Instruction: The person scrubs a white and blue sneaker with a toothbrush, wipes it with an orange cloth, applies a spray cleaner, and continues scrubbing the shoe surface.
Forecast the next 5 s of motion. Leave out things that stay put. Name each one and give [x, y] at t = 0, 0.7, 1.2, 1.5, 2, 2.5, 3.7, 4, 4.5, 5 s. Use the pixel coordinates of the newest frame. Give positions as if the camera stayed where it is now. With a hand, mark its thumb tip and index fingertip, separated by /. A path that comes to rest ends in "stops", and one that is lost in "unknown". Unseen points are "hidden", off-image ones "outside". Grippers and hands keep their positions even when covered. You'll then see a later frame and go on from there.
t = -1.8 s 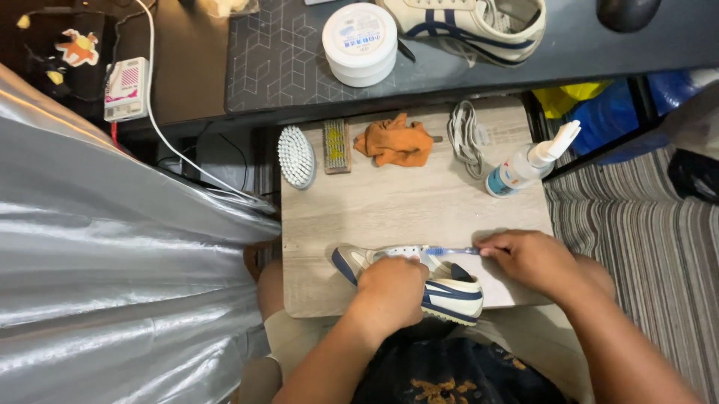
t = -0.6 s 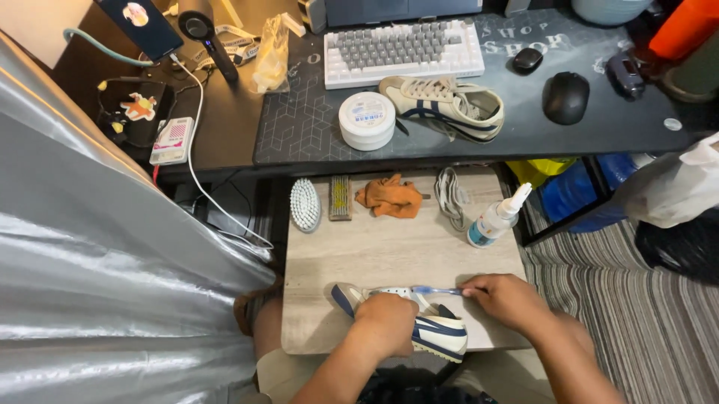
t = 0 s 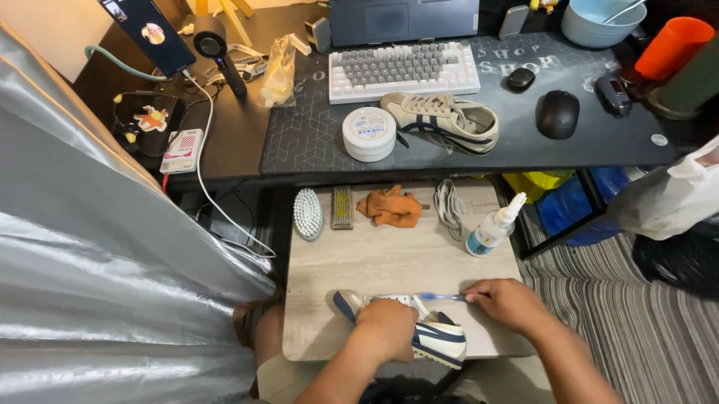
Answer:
blue toothbrush: [458, 297] [442, 301] [461, 303] [439, 303] [428, 302] [437, 295] [444, 296] [459, 298] [457, 303] [456, 303]
right hand: [470, 298]/[464, 294] [454, 302]/[447, 297] [470, 302]/[465, 298] [448, 302]/[442, 297] [437, 302]/[434, 302] [440, 298]/[438, 297] [448, 298]/[443, 299] [460, 299]/[455, 300] [463, 308]/[457, 301] [463, 308]/[455, 298]

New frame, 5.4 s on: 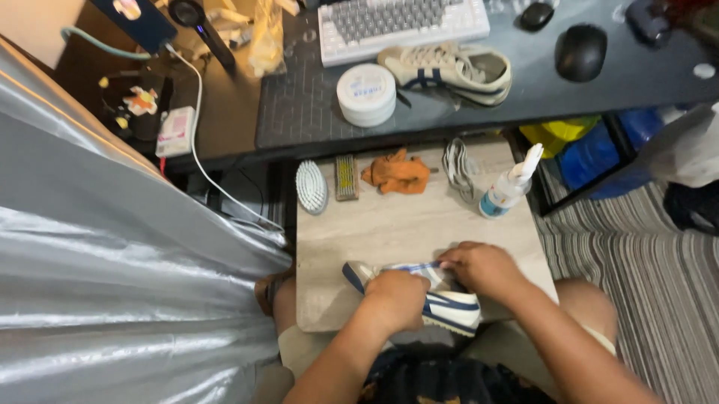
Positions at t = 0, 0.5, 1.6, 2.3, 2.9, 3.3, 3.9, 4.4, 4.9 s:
white and blue unlaced sneaker: [413, 295] [413, 296] [414, 299] [395, 291] [382, 293] stops
blue toothbrush: [438, 265] [426, 264] [435, 262] [473, 253] [477, 246] stops
orange cloth: [397, 173] [397, 173] [397, 173] [397, 173] [397, 173] [390, 176] [391, 256] [410, 271] [387, 254]
left hand: [417, 317]/[421, 297] [412, 317]/[417, 301] [409, 320]/[417, 305] [381, 299]/[396, 298] [370, 300]/[381, 303] [374, 299]/[386, 302] [381, 295]/[388, 301] [378, 295]/[386, 302] [383, 299]/[391, 301]
right hand: [447, 266]/[439, 259] [436, 264]/[433, 263] [440, 263]/[437, 261] [487, 274]/[482, 254] [399, 212]/[391, 188] [395, 208]/[392, 192] [402, 290]/[397, 279] [418, 299]/[409, 283] [390, 284]/[390, 271]

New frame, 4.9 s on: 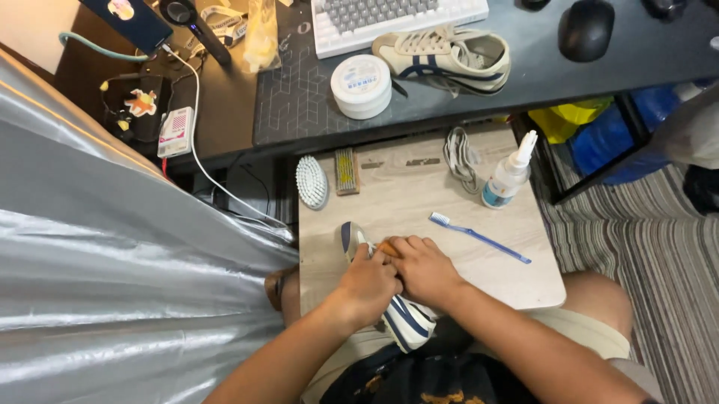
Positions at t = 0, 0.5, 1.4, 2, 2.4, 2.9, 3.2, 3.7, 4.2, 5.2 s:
orange cloth: [388, 248] [389, 251] [414, 269] [412, 255] [415, 265] [411, 257] [421, 266] [415, 262] [408, 258] [419, 264]
right hand: [391, 278]/[391, 265] [394, 276]/[379, 252] [420, 295]/[406, 277] [416, 279]/[412, 272] [423, 286]/[414, 277] [416, 280]/[408, 270] [434, 289]/[425, 280] [421, 282]/[417, 277] [413, 280]/[412, 274] [426, 286]/[420, 278]

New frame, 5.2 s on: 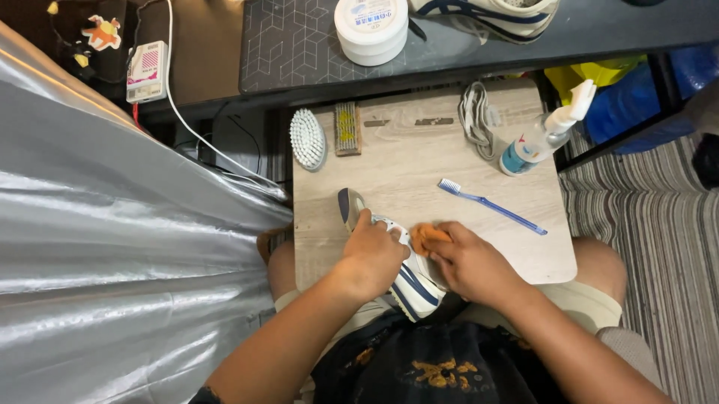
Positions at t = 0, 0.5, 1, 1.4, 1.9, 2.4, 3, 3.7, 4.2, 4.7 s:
white and blue unlaced sneaker: [391, 256] [391, 256] [391, 257] [387, 257] [397, 266] [410, 258] [410, 253] [422, 254] [422, 255] [397, 296]
orange cloth: [427, 236] [432, 238] [419, 229] [424, 215] [427, 247] [442, 246] [402, 279] [405, 296] [408, 311] [441, 274]
left hand: [384, 258]/[400, 261] [383, 260]/[399, 262] [380, 261]/[398, 261] [381, 264]/[394, 265] [392, 273]/[402, 269] [399, 280]/[379, 235] [370, 255]/[373, 239] [379, 247]/[384, 237] [382, 237]/[384, 244] [391, 263]/[395, 264]
right hand: [431, 257]/[425, 248] [436, 259]/[431, 252] [418, 254]/[416, 243] [421, 241]/[413, 229] [427, 257]/[418, 250] [446, 265]/[446, 213] [421, 293]/[412, 285] [429, 309]/[431, 304] [415, 319]/[398, 308] [419, 288]/[413, 261]

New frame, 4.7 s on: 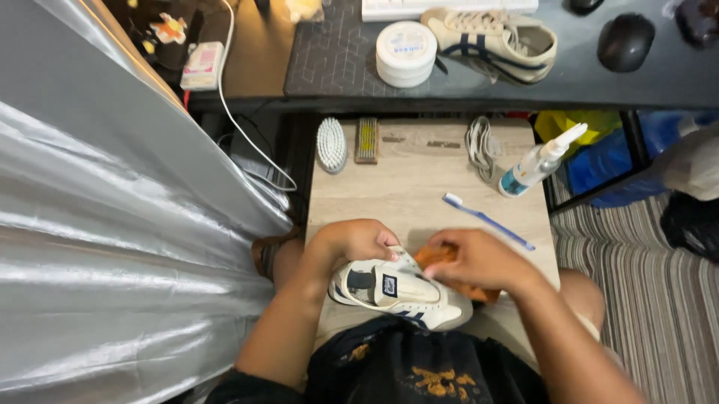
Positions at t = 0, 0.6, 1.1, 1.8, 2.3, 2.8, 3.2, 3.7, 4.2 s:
white and blue unlaced sneaker: [399, 291] [403, 241] [398, 244] [398, 240] [375, 222] [372, 224] [368, 228] [384, 226] [381, 233]
orange cloth: [445, 265] [441, 293] [432, 303] [432, 303] [423, 240] [421, 238] [419, 142] [430, 159] [430, 159]
left hand: [397, 259]/[399, 262] [436, 259]/[419, 223] [409, 239]/[369, 189] [398, 239]/[366, 199] [374, 226]/[356, 197] [377, 219]/[356, 206] [368, 222]/[354, 217] [379, 225]/[366, 213] [387, 233]/[367, 223]
right hand: [425, 275]/[420, 254] [429, 243]/[435, 262] [418, 254]/[423, 267] [413, 258]/[422, 262] [416, 255]/[431, 226] [440, 259]/[422, 237] [438, 157]/[429, 137] [416, 262]/[400, 243] [406, 263]/[401, 242]

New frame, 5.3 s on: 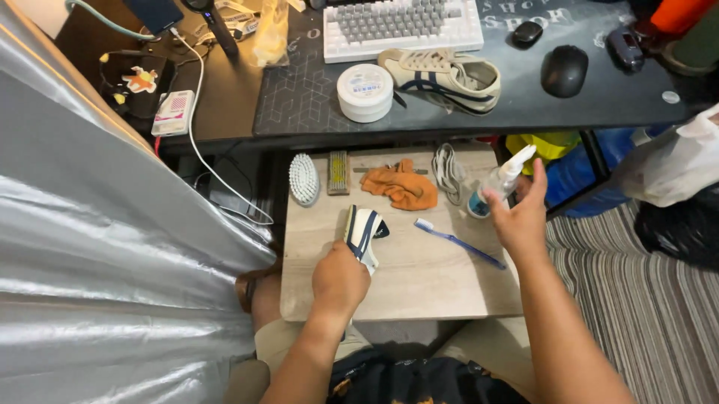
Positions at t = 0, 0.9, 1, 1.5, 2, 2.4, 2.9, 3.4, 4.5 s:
blue toothbrush: [460, 242] [460, 242] [460, 242] [460, 242] [460, 242] [460, 242] [460, 242] [460, 242] [408, 297]
spray cleaner bottle: [497, 187] [438, 354] [440, 348] [432, 333] [433, 329] [434, 331] [512, 181] [513, 192] [512, 191]
right hand: [486, 195]/[541, 161] [417, 332]/[406, 292] [420, 323]/[410, 287] [409, 293]/[395, 281] [411, 292]/[398, 279] [414, 292]/[399, 279] [497, 179]/[547, 145] [502, 190]/[546, 169] [411, 307]/[396, 288]

